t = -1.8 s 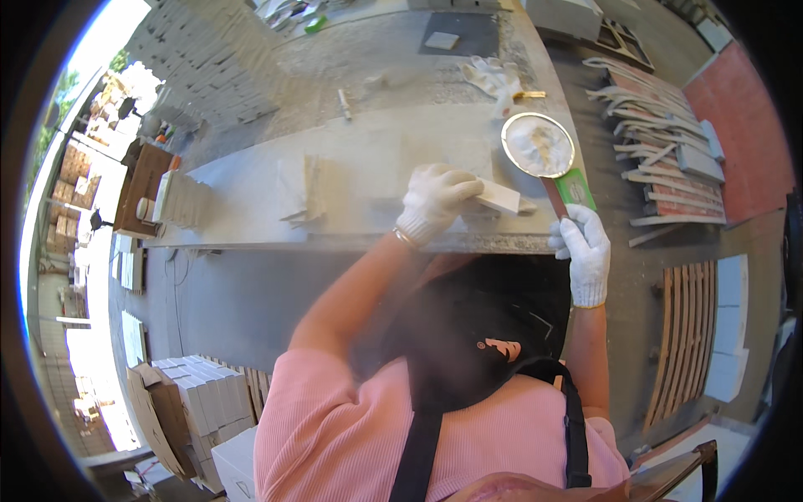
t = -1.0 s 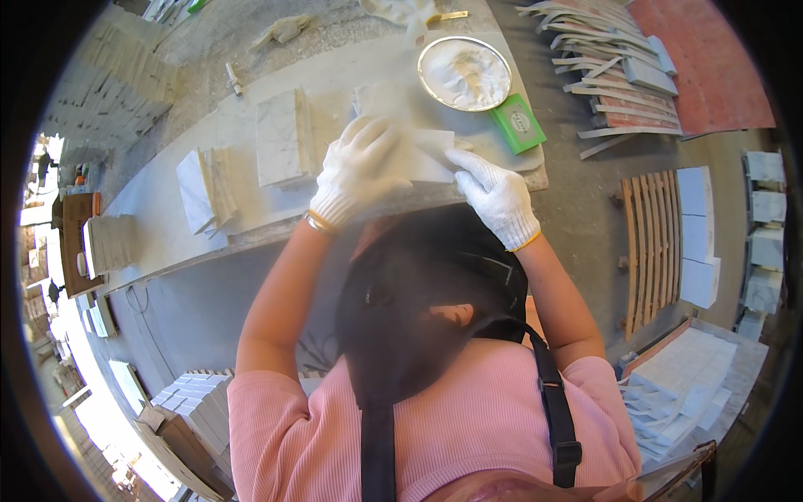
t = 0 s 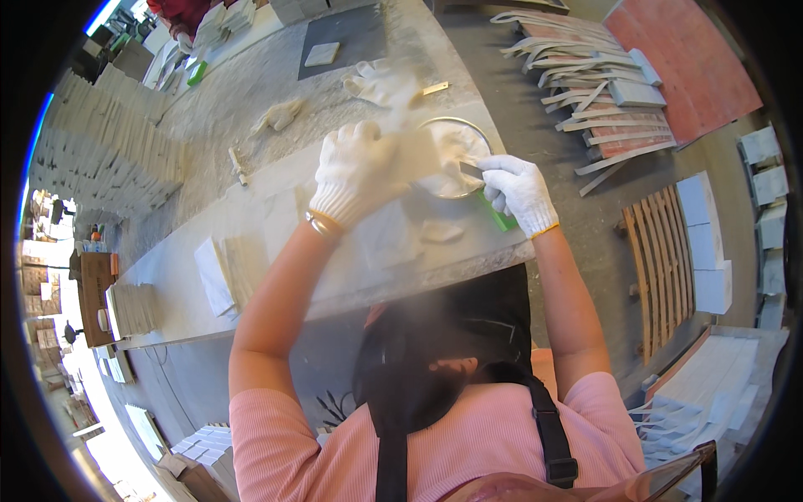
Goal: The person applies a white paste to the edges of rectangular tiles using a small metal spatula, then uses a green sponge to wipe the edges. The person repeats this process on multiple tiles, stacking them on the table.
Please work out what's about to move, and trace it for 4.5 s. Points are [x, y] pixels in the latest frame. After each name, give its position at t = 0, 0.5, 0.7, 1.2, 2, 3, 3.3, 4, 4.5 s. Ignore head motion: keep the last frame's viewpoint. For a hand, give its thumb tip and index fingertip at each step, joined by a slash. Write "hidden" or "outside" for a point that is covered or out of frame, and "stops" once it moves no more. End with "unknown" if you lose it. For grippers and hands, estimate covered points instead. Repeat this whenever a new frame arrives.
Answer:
small metal spatula: [470, 169] [472, 158] [481, 156] [439, 214] [428, 233] [424, 237] [436, 239] [436, 243] [540, 251]
white rectangular marble tile: [395, 157] [409, 137] [410, 137] [402, 232] [391, 239] [392, 238] [392, 239] [391, 238] [394, 248]
left hand: [399, 185]/[392, 145] [404, 165]/[405, 129] [402, 154]/[411, 127] [395, 260]/[384, 218] [400, 264]/[392, 225] [398, 264]/[393, 223] [398, 263]/[393, 222] [398, 258]/[386, 212] [533, 281]/[512, 213]
right hand: [484, 174]/[476, 167] [486, 173]/[483, 157] [497, 178]/[496, 160] [462, 231]/[453, 206] [444, 249]/[438, 228] [439, 249]/[433, 230] [443, 251]/[437, 231] [451, 270]/[446, 242] [537, 293]/[562, 254]

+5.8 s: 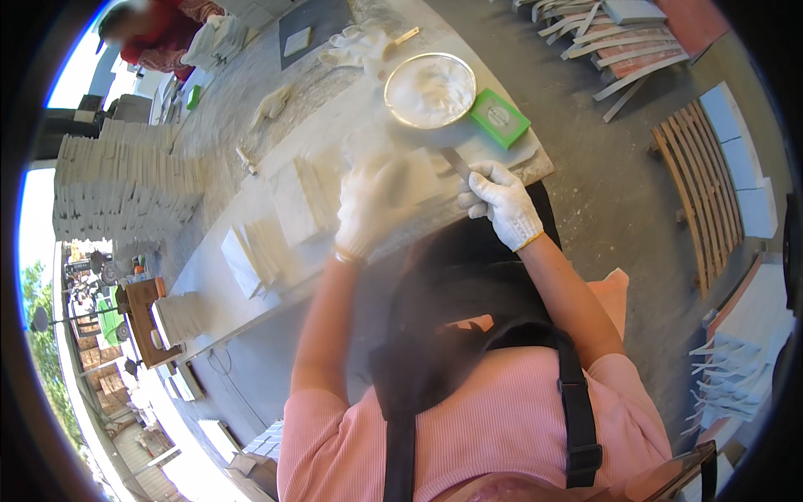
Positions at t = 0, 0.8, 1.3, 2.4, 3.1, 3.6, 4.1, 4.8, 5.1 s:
small metal spatula: [458, 164] [530, 154] [472, 154] [479, 158] [482, 157] [495, 142] [498, 137] [525, 134] [495, 138]
white rectangular marble tile: [399, 182] [486, 152] [480, 153] [487, 150] [484, 150] [487, 156] [499, 157] [496, 155] [492, 156]
left hand: [413, 206]/[398, 158] [507, 192]/[481, 122] [505, 188]/[482, 129] [514, 184]/[477, 129] [514, 172]/[478, 106] [522, 173]/[461, 112] [489, 148]/[491, 147] [488, 143]/[486, 141] [480, 139]/[486, 144]
right hand: [475, 174]/[468, 176] [559, 170]/[548, 150] [507, 161]/[490, 141] [517, 171]/[495, 147] [519, 169]/[498, 146] [520, 167]/[507, 141] [524, 174]/[511, 140] [544, 173]/[537, 133] [517, 173]/[508, 141]

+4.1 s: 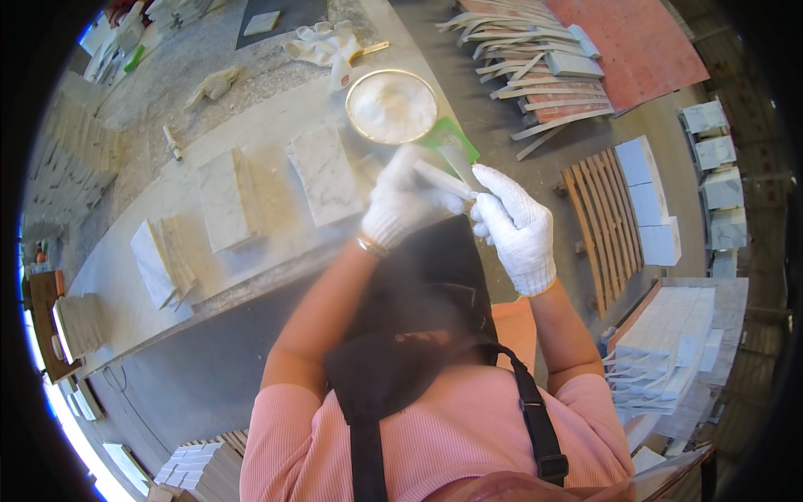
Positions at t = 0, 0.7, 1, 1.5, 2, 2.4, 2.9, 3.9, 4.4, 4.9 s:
small metal spatula: [460, 164] [488, 166] [458, 165] [438, 178] [494, 195] [469, 197] [489, 174] [399, 115] [411, 116] [411, 116]
white rectangular marble tile: [443, 182] [444, 180] [439, 180] [430, 182] [339, 183] [322, 193] [324, 193] [324, 193] [331, 188] [307, 168]
green sponge block: [448, 142] [448, 142] [448, 142] [448, 142] [448, 142] [448, 142] [448, 142] [448, 142] [450, 144] [512, 161]
left hand: [434, 172]/[434, 171] [439, 168]/[437, 165] [431, 163]/[435, 168] [454, 188]/[442, 167] [365, 171]/[362, 136] [407, 200]/[393, 173] [421, 244]/[417, 232] [326, 266]/[314, 237] [323, 225]/[330, 171] [296, 189]/[310, 153]
right hand: [483, 201]/[475, 169] [503, 203]/[501, 168] [475, 200]/[473, 170] [453, 211]/[462, 166] [501, 215]/[499, 212] [459, 219]/[464, 209] [471, 197]/[480, 179] [407, 128]/[410, 111] [447, 170]/[466, 123] [516, 177]/[523, 153]

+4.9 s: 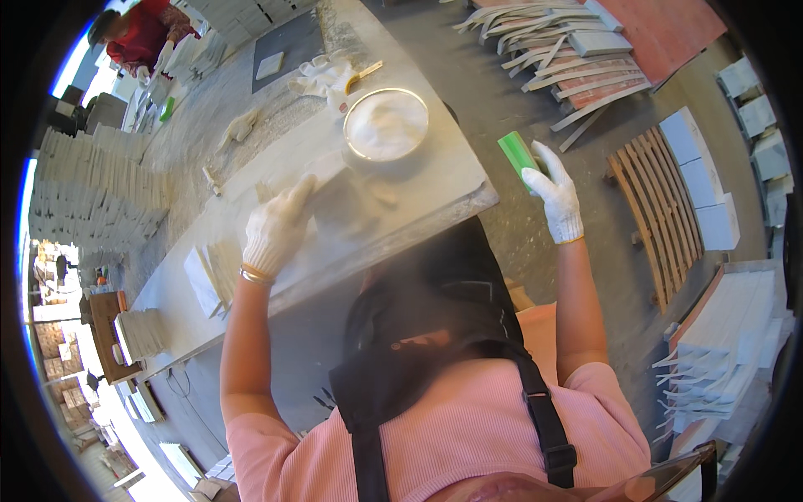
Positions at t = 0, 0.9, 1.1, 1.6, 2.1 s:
white rectangular marble tile: [314, 195] [471, 186] stops
green sponge block: [519, 156] [512, 176] [516, 176] [516, 165] [503, 166]
left hand: [309, 213]/[317, 180] [461, 192]/[461, 163] [476, 223]/[470, 173] stops
right hand: [525, 172]/[534, 145] [524, 184]/[516, 166] [529, 184]/[524, 164] [517, 175]/[521, 153] [504, 184]/[513, 157]

